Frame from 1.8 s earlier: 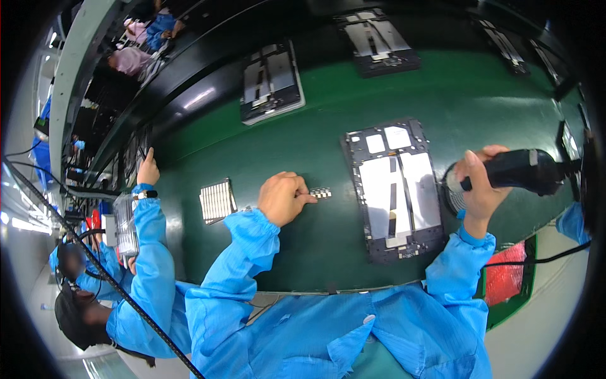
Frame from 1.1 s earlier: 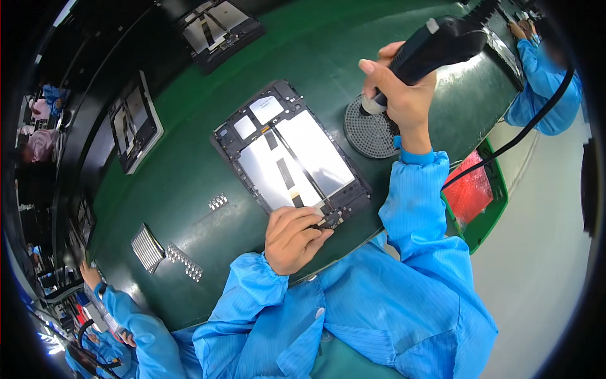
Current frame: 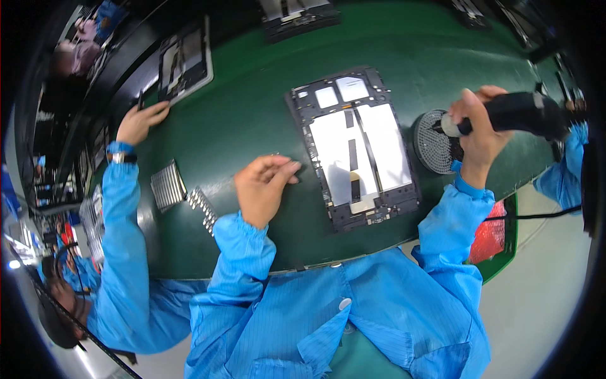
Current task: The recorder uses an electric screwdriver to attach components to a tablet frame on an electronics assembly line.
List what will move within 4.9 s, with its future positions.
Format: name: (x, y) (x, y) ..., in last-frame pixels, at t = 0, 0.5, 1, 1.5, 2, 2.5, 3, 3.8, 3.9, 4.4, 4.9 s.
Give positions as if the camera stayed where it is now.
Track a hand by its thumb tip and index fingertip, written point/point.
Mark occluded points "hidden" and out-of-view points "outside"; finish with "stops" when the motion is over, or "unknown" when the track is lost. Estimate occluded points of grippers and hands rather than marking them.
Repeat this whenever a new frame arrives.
black electric screwdriver: (507, 114) (472, 132) (404, 98) (339, 79) (335, 87) (499, 91) (500, 91) (504, 98) (512, 108) (337, 41) (320, 55)
clear strip of small metal clips: (205, 207) (205, 207) (205, 207) (205, 207) (214, 205) (254, 159) (255, 164) (258, 162) (262, 160) (206, 201) (206, 194)
left hand: (289, 165)/(286, 160) (307, 136)/(299, 132) (308, 137)/(304, 137) (312, 133)/(311, 134) (204, 203)/(193, 204) (255, 166)/(248, 157) (260, 174)/(257, 156) (257, 167)/(247, 161) (261, 167)/(251, 162) (260, 152)/(254, 149) (248, 149)/(247, 140)
right hand: (463, 93)/(479, 85) (401, 120)/(434, 89) unknown

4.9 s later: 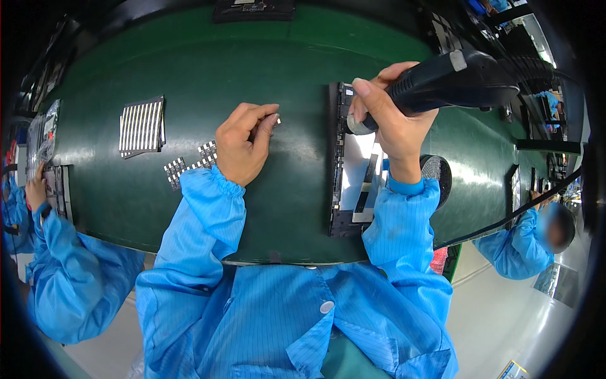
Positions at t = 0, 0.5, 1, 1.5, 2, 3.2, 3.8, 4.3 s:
black electric screwdriver: (436, 85) (436, 89) (435, 92) (407, 114) (405, 112) (445, 141) (502, 183) (510, 180)
black tablet frame with silver panels: (360, 161) (360, 161) (351, 147) outside outside stops
black tablet frame with silver panels: (253, 9) (253, 9) (253, 9) (253, 9) (253, 9) outside (353, 150) (355, 158)
left hand: (270, 117)/(274, 107) (260, 116)/(276, 111) (322, 210)/(334, 192) (281, 19)/(290, 7) (169, 16)/outside (182, 16)/outside (329, 160)/(338, 116) (323, 149)/(349, 102)
right hand: (357, 84)/(379, 74) (339, 90)/(358, 80) (402, 86)/(416, 86) (380, 118)/(394, 112) (376, 113)/(389, 111) (397, 127)/(414, 122) (472, 160)/(493, 143) (490, 154)/(499, 154)

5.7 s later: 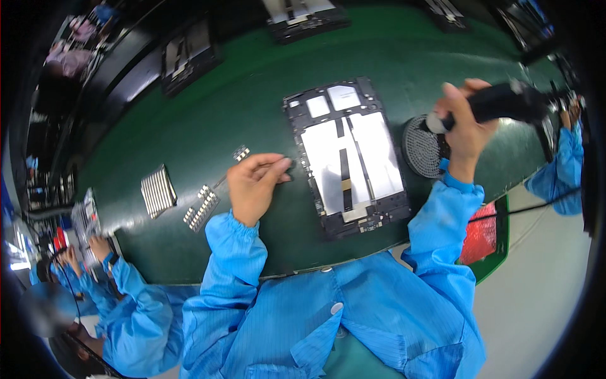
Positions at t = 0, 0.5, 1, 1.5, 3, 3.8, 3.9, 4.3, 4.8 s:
black electric screwdriver: (488, 104) (445, 116) (371, 78) (337, 76) (501, 108) (485, 98) (484, 97) (486, 101) (365, 69)
clear strip of small metal clips: (210, 196) (210, 196) (210, 196) (210, 196) (239, 165) (203, 199) stops
left hand: (281, 161)/(278, 154) (303, 146)/(299, 144) (303, 144)/(297, 143) (304, 146)/(300, 145) (242, 169)/(237, 165) (261, 161)/(257, 157) (268, 164)/(263, 159) (286, 179)/(283, 175) (287, 163)/(285, 154)
right hand: (448, 88)/(466, 80) (368, 118)/(401, 80) (298, 113)/(312, 87) (267, 121)/(277, 93) (446, 93)/(469, 71) (435, 87)/(451, 82) (433, 86)/(450, 81) (436, 87)/(454, 83) (280, 111)/(295, 77)

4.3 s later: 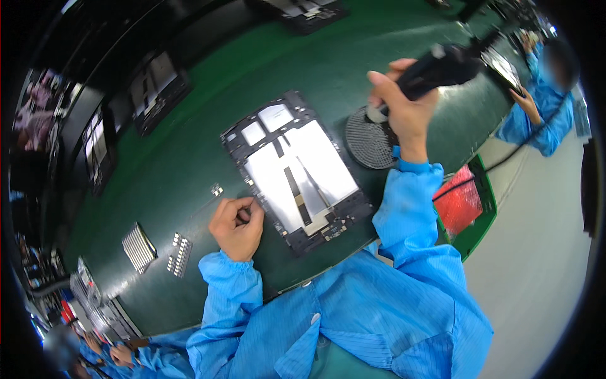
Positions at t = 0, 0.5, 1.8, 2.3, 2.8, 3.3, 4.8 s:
black electric screwdriver: (431, 74) (287, 83) (285, 103) (387, 114) (351, 122) (354, 109) (439, 57)
black tablet frame with silver panels: (296, 172) (296, 172) (287, 168) (228, 132) (180, 66) stops
black tablet frame with silver panels: (158, 90) (158, 90) (158, 90) (158, 90) (158, 90) (98, 107) (327, 162)
left hand: (255, 202)/(252, 200) (252, 187)/(249, 179) (326, 250)/(326, 236) (267, 195)/(259, 178) (146, 143)/(140, 122) (79, 149)/(73, 135) (310, 174)/(318, 162)
right hand: (376, 75)/(394, 66) (224, 143)/(229, 109) (226, 140)/(236, 111) (319, 124)/(346, 100) (296, 144)/(311, 120) (304, 131)/(319, 113) (393, 63)/(404, 55)

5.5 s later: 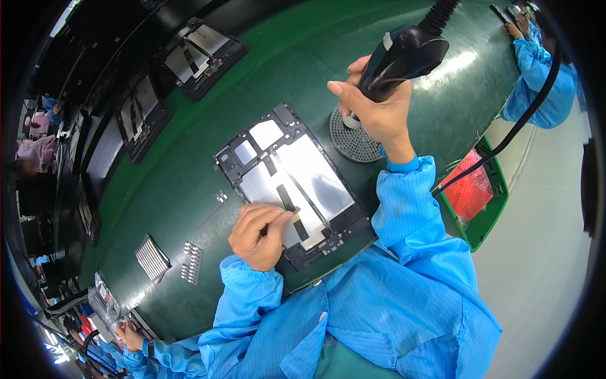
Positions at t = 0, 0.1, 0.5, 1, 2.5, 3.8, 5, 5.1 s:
black electric screwdriver: (396, 63) (388, 63) (411, 85) (416, 99) (210, 164) (399, 73) (185, 149) (184, 150)
clear strip of small metal clips: (194, 252) (194, 252) (194, 252) (194, 252) (194, 252) (215, 210) (191, 257) (192, 260)
left hand: (287, 214)/(278, 213) (265, 216)/(259, 213) (250, 212)/(247, 209) (245, 197)/(240, 195) (247, 193)/(244, 197) (221, 217)/(210, 209) (224, 211)/(220, 211) (213, 210)/(210, 209)
right hand: (332, 88)/(347, 69) (328, 87)/(343, 70) (355, 87)/(375, 64) (359, 95)/(374, 68) (196, 209)/(188, 183) (336, 93)/(352, 76) (177, 202)/(165, 175) (178, 204)/(166, 180)

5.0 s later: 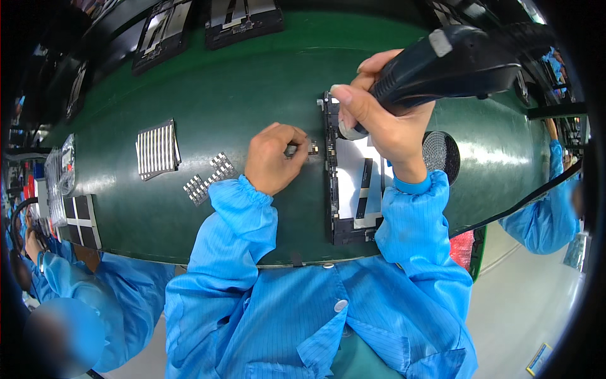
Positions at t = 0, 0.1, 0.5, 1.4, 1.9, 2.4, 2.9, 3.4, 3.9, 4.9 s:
black electric screwdriver: (431, 74) (424, 72) (413, 68) (466, 112) (491, 152) (441, 144) (443, 136) (451, 142) (515, 168) (493, 142)
black tablet frame with silver panels: (360, 172) (360, 172) (360, 172) (360, 172) (356, 109) (344, 6) stops
black tablet frame with silver panels: (243, 21) (243, 21) (243, 21) (243, 21) (243, 21) (243, 21) (178, 16) (238, 12) (351, 149) (364, 147)
left hand: (301, 144)/(300, 141) (288, 136)/(288, 132) (300, 139)/(298, 136) (275, 135)/(283, 122) (339, 176)/(348, 155) (222, 53)/(233, 24) (163, 43)/(163, 28) (173, 42)/(177, 21) (337, 237)/(352, 222) (336, 182)/(340, 174)
right hand: (340, 96)/(364, 65) (331, 98)/(353, 69) (324, 100)/(341, 71) (401, 99)/(426, 70) (451, 126)/(472, 122) (399, 135)/(420, 122) (406, 133)/(420, 124) (417, 144)/(429, 137) (484, 142)/(495, 139) (457, 127)/(469, 125)

